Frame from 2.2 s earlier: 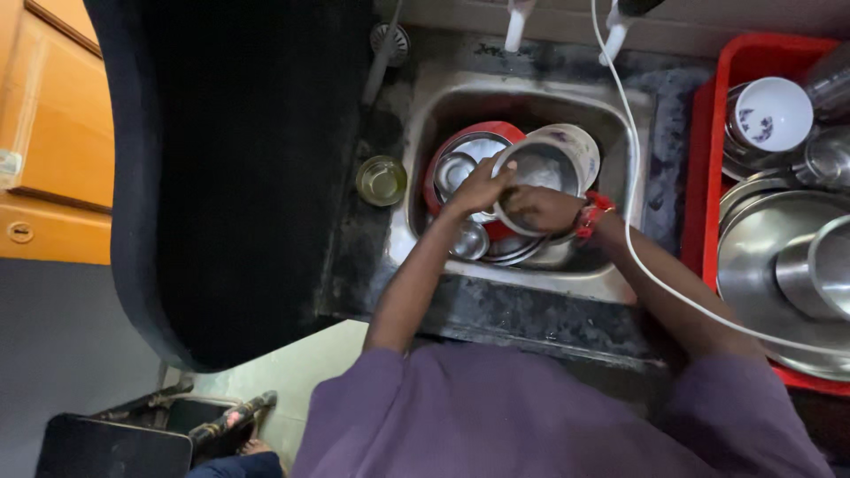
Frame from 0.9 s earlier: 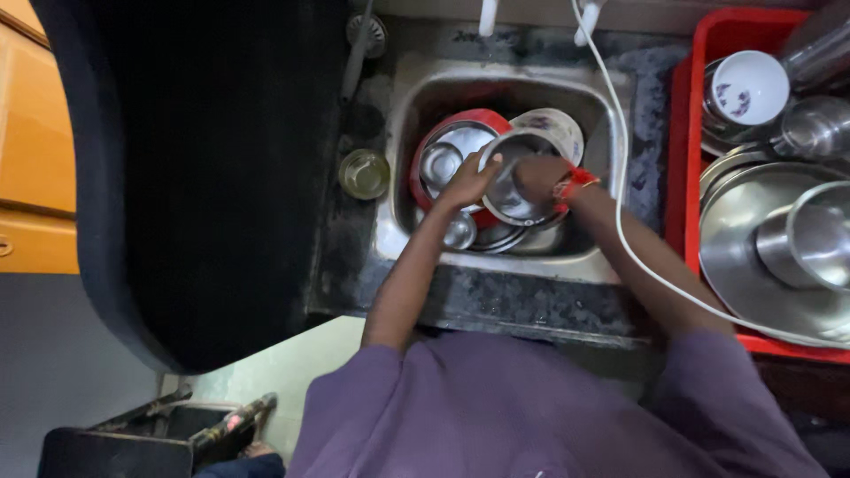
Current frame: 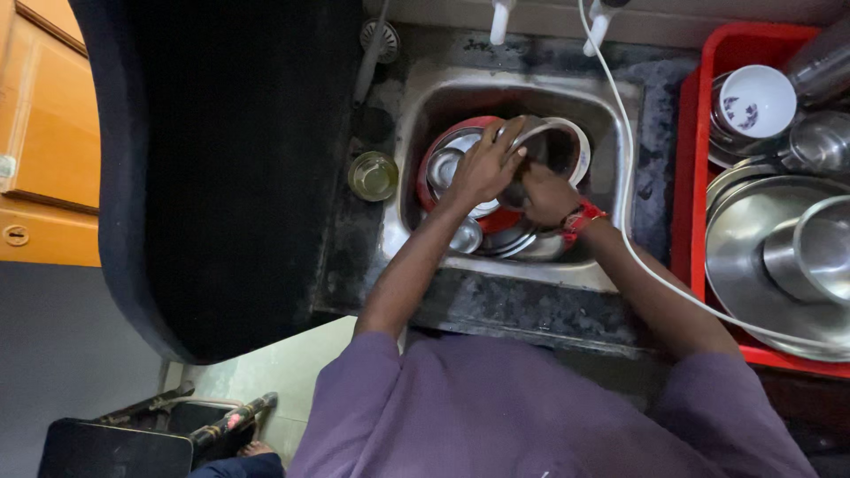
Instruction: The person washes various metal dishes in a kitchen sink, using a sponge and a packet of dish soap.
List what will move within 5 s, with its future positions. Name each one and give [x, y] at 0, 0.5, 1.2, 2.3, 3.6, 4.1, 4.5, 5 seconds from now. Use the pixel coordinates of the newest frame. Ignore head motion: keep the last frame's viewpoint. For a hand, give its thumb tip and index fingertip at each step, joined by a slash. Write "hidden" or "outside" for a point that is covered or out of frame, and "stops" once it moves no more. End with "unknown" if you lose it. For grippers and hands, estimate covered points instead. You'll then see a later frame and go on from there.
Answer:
small steel pot: [538, 162] [536, 150] [543, 156] [504, 167] [513, 157] [503, 167] [505, 172] [511, 172]
left hand: [523, 151]/[519, 117] [498, 158]/[521, 112] [508, 158]/[506, 114] [486, 158]/[477, 132] [490, 142]/[486, 122] [484, 150]/[482, 135] [487, 149]/[481, 129] [497, 150]/[491, 134]
right hand: [528, 196]/[519, 177] [524, 196]/[528, 182] [510, 201]/[509, 190] [510, 201]/[507, 185] [519, 195]/[513, 184] [520, 204]/[521, 198] [518, 206]/[513, 198] [527, 200]/[519, 196]

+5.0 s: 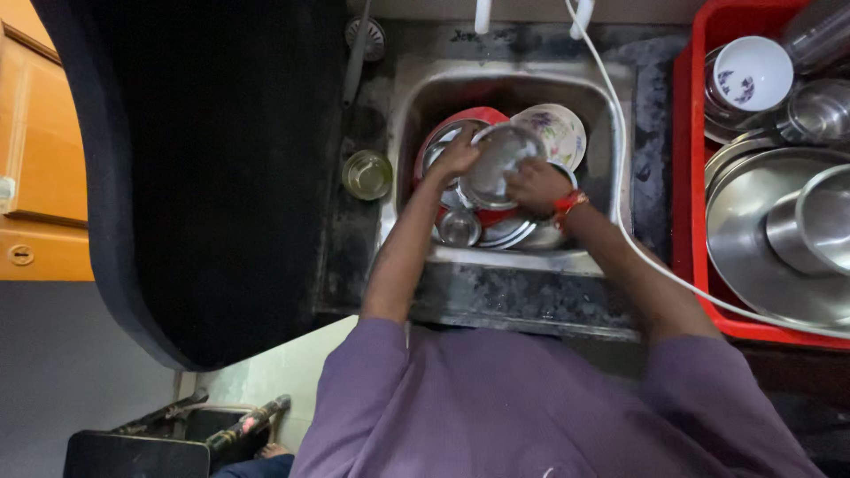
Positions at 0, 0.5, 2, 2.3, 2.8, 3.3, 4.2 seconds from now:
small steel pot: [503, 166] [503, 160] [523, 169] [515, 181] [524, 180] [517, 172] [504, 165]
small green scrubbing sponge: [514, 175] [518, 163] hidden hidden hidden hidden [485, 188]
left hand: [488, 144]/[482, 128] [490, 141]/[486, 129] [493, 156]/[492, 153] [493, 159]/[493, 153] [498, 162]/[490, 149] [492, 152]/[491, 148] [479, 145]/[479, 141]
right hand: [520, 194]/[511, 190] [521, 191]/[517, 181] [517, 197]/[518, 186] [521, 200]/[523, 199] [507, 185]/[513, 180] [523, 187]/[516, 182] [497, 197]/[484, 188]

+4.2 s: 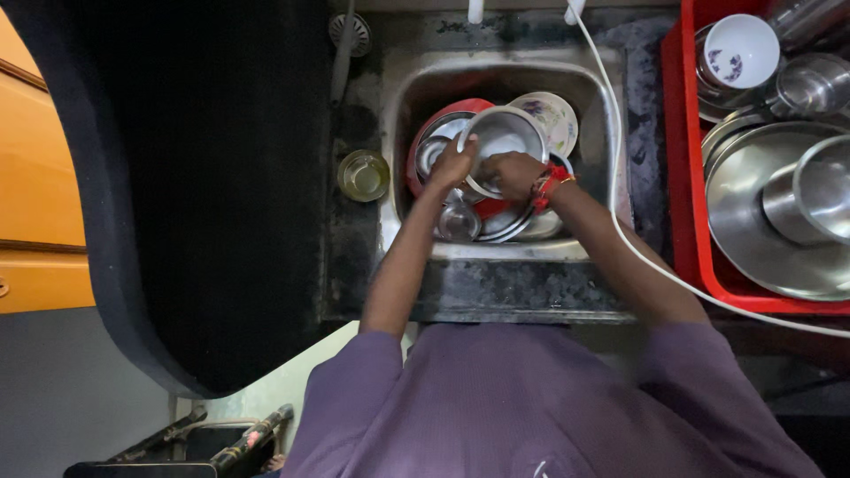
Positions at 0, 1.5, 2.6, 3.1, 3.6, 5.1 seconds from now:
small steel pot: [503, 153] [512, 154] [512, 145] [517, 137] [509, 121] [500, 117]
small green scrubbing sponge: [486, 177] [491, 166] hidden hidden [488, 151] [513, 125]
left hand: [477, 133]/[476, 129] [491, 133]/[484, 124] [489, 127]/[478, 107] [486, 141]/[488, 98] [476, 125]/[468, 86] [471, 129]/[453, 97]
right hand: [498, 185]/[484, 176] [501, 172]/[488, 159] [505, 154]/[494, 142] [510, 164]/[517, 165] [490, 168]/[491, 157] [509, 153]/[504, 144]

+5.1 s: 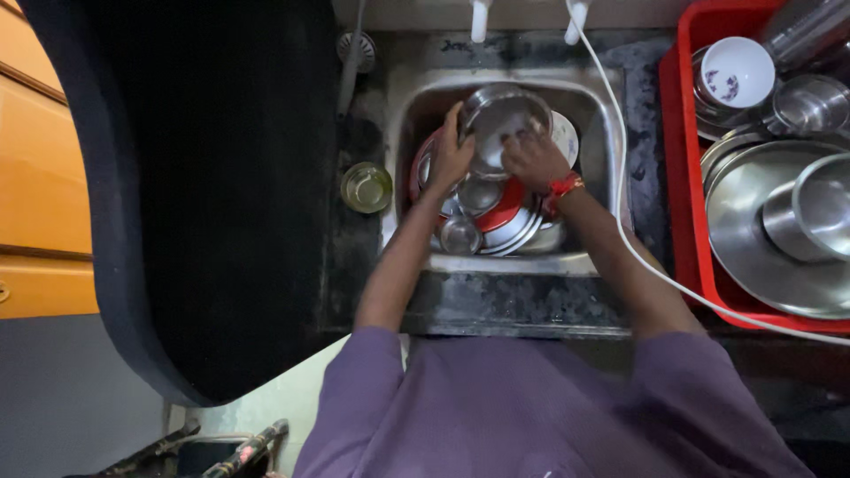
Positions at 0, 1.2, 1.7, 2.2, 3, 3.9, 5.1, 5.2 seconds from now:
small steel pot: [505, 129] [521, 115] [529, 117] [526, 138] [529, 123] [532, 139] [519, 172] [526, 172]
small green scrubbing sponge: [518, 137] hidden hidden hidden hidden hidden [516, 180] [517, 169]
left hand: [477, 141]/[459, 109] [489, 119]/[471, 103] [502, 115]/[474, 88] [504, 145]/[474, 110] [508, 131]/[483, 100] [512, 136]/[483, 113] [490, 160]/[492, 156] [496, 160]/[498, 160]
right hand: [514, 164]/[509, 155] [493, 152]/[494, 140] [483, 147]/[490, 138] [487, 178]/[491, 166] [501, 170]/[503, 159] [489, 178]/[492, 165] [514, 186]/[503, 180] [522, 181]/[511, 172]

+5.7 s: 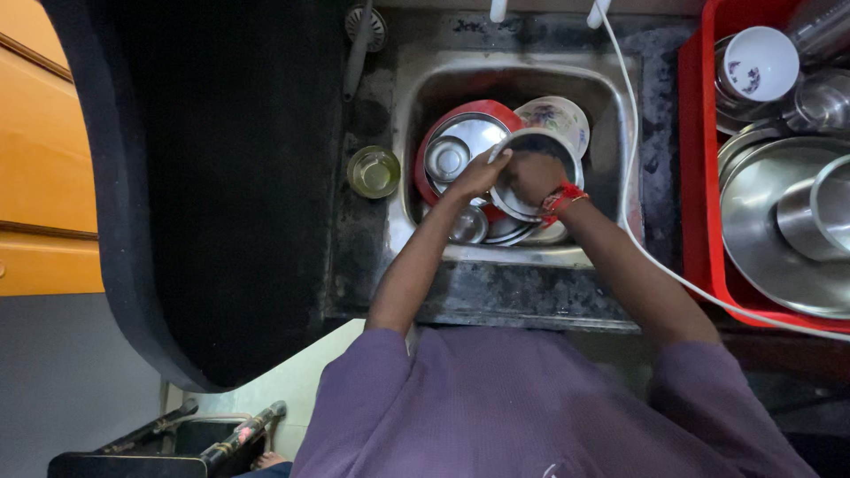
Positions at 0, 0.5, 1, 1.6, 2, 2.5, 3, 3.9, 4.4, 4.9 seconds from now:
small steel pot: [535, 174] [527, 176] [531, 174] [536, 161] [538, 154] [534, 153] stops
small green scrubbing sponge: [516, 170] [510, 180] [504, 190] [523, 153] hidden hidden hidden hidden hidden [510, 195]
left hand: [509, 151]/[509, 147] [508, 150]/[507, 144] [506, 150]/[505, 145] [515, 137]/[511, 128] [513, 130]/[511, 125] [511, 135]/[506, 130] [504, 132]/[501, 128] [507, 136]/[503, 131] [506, 138]/[501, 132] [513, 136]/[511, 128]
right hand: [513, 180]/[509, 180] [535, 187]/[537, 187] [504, 197]/[507, 194] [526, 150]/[521, 140] [511, 161]/[513, 157] [505, 162]/[508, 157] [503, 168]/[505, 165] [506, 173]/[506, 168] [516, 159]/[515, 154] [513, 198]/[502, 194]

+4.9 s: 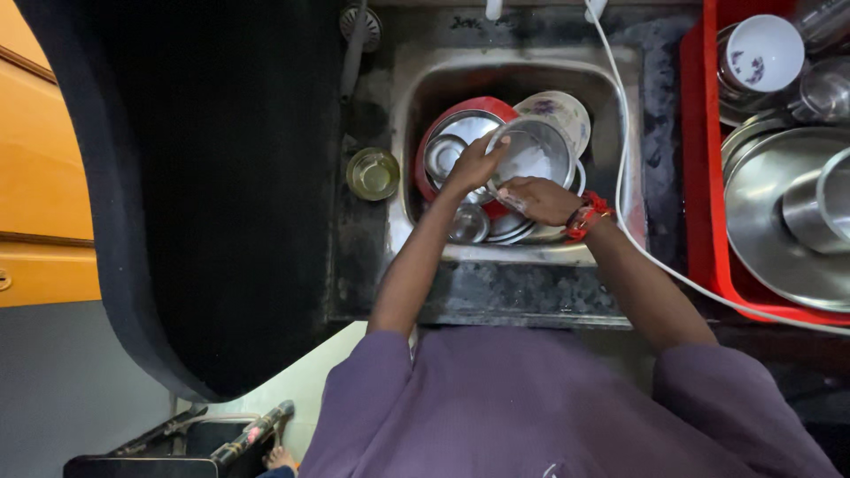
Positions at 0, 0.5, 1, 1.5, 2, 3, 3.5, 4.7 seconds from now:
small steel pot: [530, 161] [533, 169] [531, 161] [535, 164] [534, 159] [533, 121] [529, 130] [513, 149]
small green scrubbing sponge: [509, 198] [507, 191] [503, 182] [508, 171] [522, 157] hidden hidden [493, 179]
left hand: [510, 138]/[508, 129] [515, 145]/[510, 133] [508, 141]/[507, 136] [513, 145]/[510, 140] [515, 139]/[510, 117] [505, 129]/[499, 78] [504, 134]/[486, 96] [492, 143]/[479, 123]
right hand: [511, 200]/[501, 196] [514, 201]/[500, 192] [517, 197]/[507, 190] [515, 186]/[503, 174] [530, 171]/[520, 168] [495, 185]/[484, 168] [482, 175]/[487, 158] [498, 198]/[497, 183]

